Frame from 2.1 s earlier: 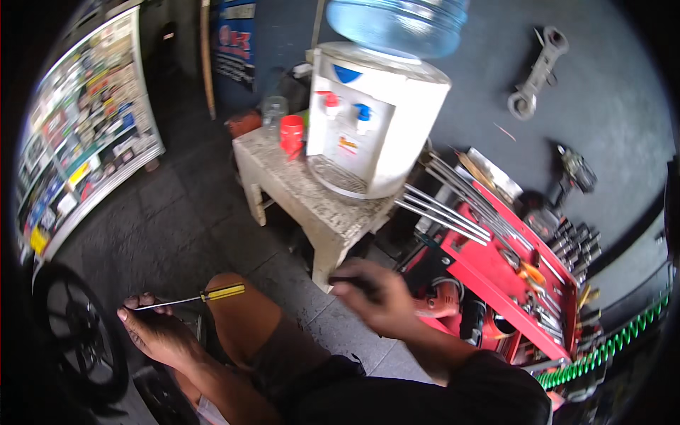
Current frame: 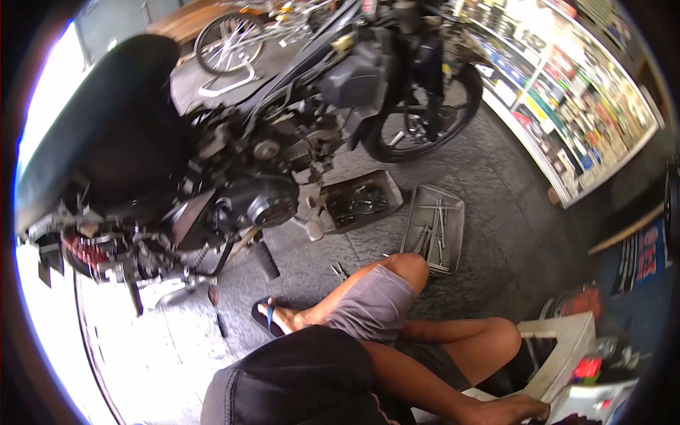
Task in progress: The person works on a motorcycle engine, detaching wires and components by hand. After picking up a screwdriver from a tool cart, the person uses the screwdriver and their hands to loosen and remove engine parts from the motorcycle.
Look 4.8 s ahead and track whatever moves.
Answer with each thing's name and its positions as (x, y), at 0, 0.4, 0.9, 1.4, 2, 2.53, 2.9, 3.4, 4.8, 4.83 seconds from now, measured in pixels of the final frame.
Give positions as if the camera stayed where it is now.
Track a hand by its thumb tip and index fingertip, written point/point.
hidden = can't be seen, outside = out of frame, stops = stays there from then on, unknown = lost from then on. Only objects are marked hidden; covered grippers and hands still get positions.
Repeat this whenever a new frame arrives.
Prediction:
yellow-handled screwdriver: hidden hidden hidden (352, 273) (437, 258) (418, 251) (406, 247) (390, 242) (188, 151) (187, 151)
left hand: outside (549, 258)/(548, 252) (382, 209)/(377, 217) (322, 220)/(337, 229) (372, 242)/(404, 251) (399, 233)/(423, 242) (415, 231)/(433, 243) (355, 197)/(380, 211) (256, 150)/(267, 151) (256, 151)/(266, 152)

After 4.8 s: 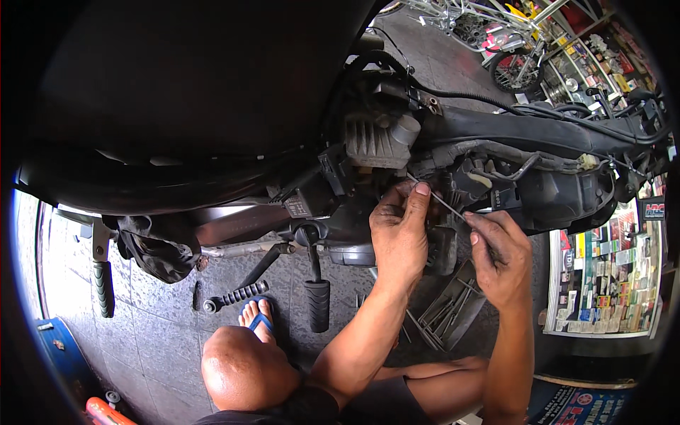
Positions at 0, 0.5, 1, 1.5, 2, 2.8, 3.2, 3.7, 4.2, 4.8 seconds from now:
yellow-handled screwdriver: (459, 216) (467, 191) (568, 211) (596, 297) (620, 308) (497, 235) (531, 234) (491, 226) (500, 218) (521, 207)
left hand: (425, 183)/(431, 189) (423, 178)/(427, 190) (417, 186)/(417, 191) (366, 204)/(380, 186) (372, 169)/(389, 163) (372, 172)/(399, 163) (376, 176)/(403, 162) (370, 167)/(392, 153) (372, 176)/(394, 161) (391, 181)/(399, 170)
right hand: (483, 233)/(473, 215) (473, 206)/(483, 205) (463, 212)/(484, 211) (476, 253)/(488, 261) (451, 211)/(455, 201) (408, 186)/(413, 176) (408, 189)/(415, 171) (408, 180)/(414, 175) (417, 184)/(420, 177) (435, 176)/(439, 158)

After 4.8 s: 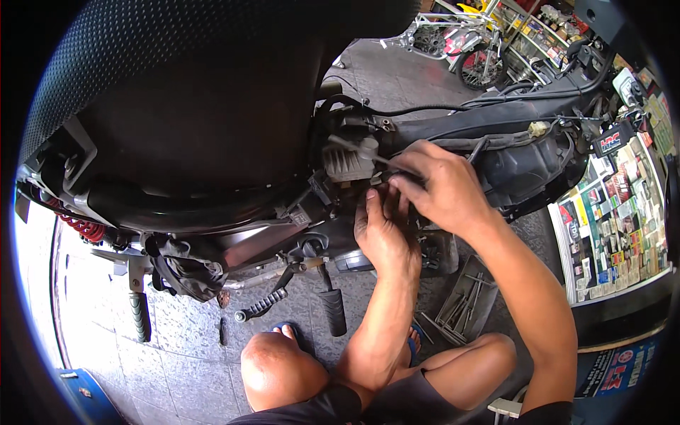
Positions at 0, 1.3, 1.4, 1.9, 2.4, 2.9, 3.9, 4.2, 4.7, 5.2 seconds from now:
yellow-handled screwdriver: (393, 166) (434, 201) (437, 201) (435, 195) (430, 182) (423, 211) (411, 175) (406, 172) (388, 174) (388, 181)
right hand: (399, 178)/(400, 164) (440, 206)/(448, 206) (442, 205)/(450, 205) (437, 197)/(448, 197) (431, 185)/(451, 185) (423, 214)/(443, 215) (414, 178)/(440, 170) (410, 172)/(432, 159) (411, 163)/(410, 156) (418, 184)/(418, 179)

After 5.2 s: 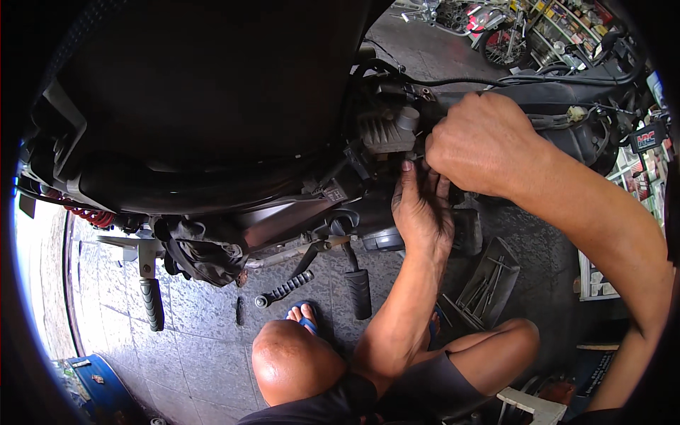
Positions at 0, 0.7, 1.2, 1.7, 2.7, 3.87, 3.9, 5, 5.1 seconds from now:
left hand: (403, 163)/(418, 150) (402, 160)/(419, 152) (398, 164)/(418, 147) (403, 167)/(420, 153) (402, 162)/(425, 153) (405, 164)/(427, 147) (407, 165)/(428, 147) (410, 159)/(434, 151) (411, 157)/(433, 152)
right hand: (460, 160)/(460, 156) (454, 165)/(459, 159) (461, 187)/(462, 184) (464, 174)/(468, 168) (461, 181)/(466, 178) (457, 170)/(465, 166) (461, 168)/(468, 162) (455, 173)/(457, 171) (451, 172)/(452, 171)

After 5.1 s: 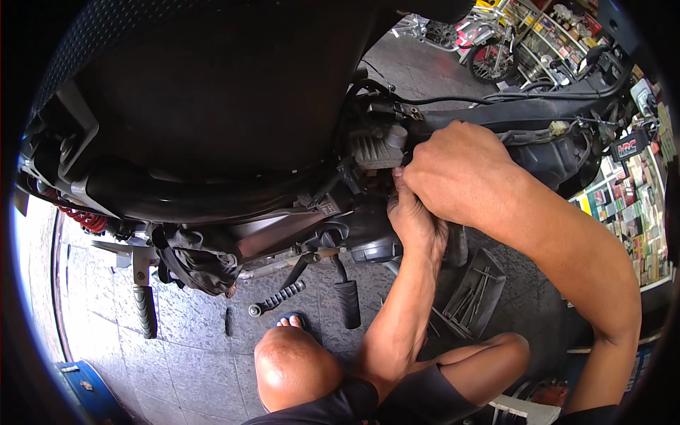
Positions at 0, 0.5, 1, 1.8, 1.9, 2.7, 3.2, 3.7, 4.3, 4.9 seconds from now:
yellow-handled screwdriver: hidden hidden (436, 213) (494, 256) (494, 258) (436, 182) (408, 179) (433, 190) (426, 195) (434, 186)
black wiring harness with relay: hidden (419, 163) (419, 163) (419, 163) (419, 163) (419, 163) (419, 163) (419, 163) (406, 177) (408, 171)
left hand: (398, 172)/(420, 167) (399, 168)/(427, 181) (386, 181)/(411, 175) (396, 183)/(383, 175) (399, 190)/(392, 187) (403, 199)/(396, 197) (377, 212)/(372, 198) (394, 192)/(391, 176) (377, 197)/(370, 183) (396, 174)/(390, 157)
right hand: (437, 186)/(438, 185) (439, 216)/(440, 197) (454, 232)/(456, 218) (499, 267)/(495, 266) (496, 268)/(493, 266) (412, 191)/(419, 191) (387, 194)/(392, 191) (410, 183)/(418, 167) (410, 195)/(414, 192) (414, 179)/(408, 176)

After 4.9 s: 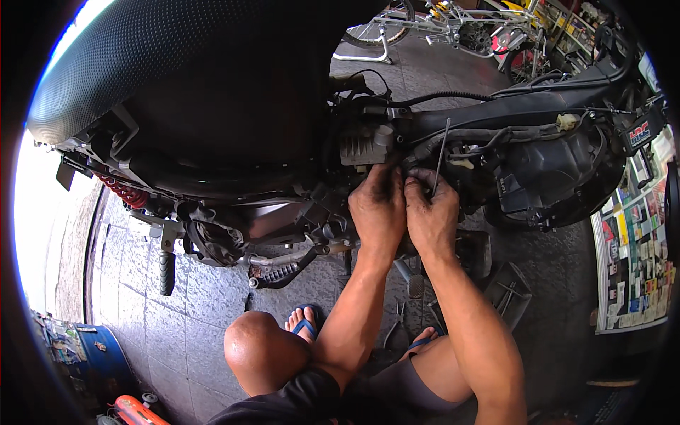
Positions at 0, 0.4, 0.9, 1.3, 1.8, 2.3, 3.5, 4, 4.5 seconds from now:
yellow-handled screwdriver: (436, 186) (444, 181) (449, 170) (451, 169) (450, 166) (451, 169) (449, 176) (448, 176) (443, 174)
black wiring harness with relay: (405, 170) (408, 168) (406, 160) (387, 142) (386, 141) (389, 141) (379, 168) stops
left hand: (398, 174)/(393, 158) (402, 171)/(399, 158) (401, 173)/(389, 168) (407, 177)/(401, 174) (400, 170)/(403, 186) (398, 172)/(403, 184) (374, 211)/(369, 192) (368, 205)/(367, 195) (366, 197)/(371, 191)
right hand: (414, 178)/(412, 176) (418, 171)/(416, 172) (422, 152)/(417, 160) (427, 160)/(421, 173) (423, 155)/(422, 175) (423, 148)/(426, 165) (413, 175)/(415, 169) (411, 173)/(416, 164) (413, 170)/(415, 160)

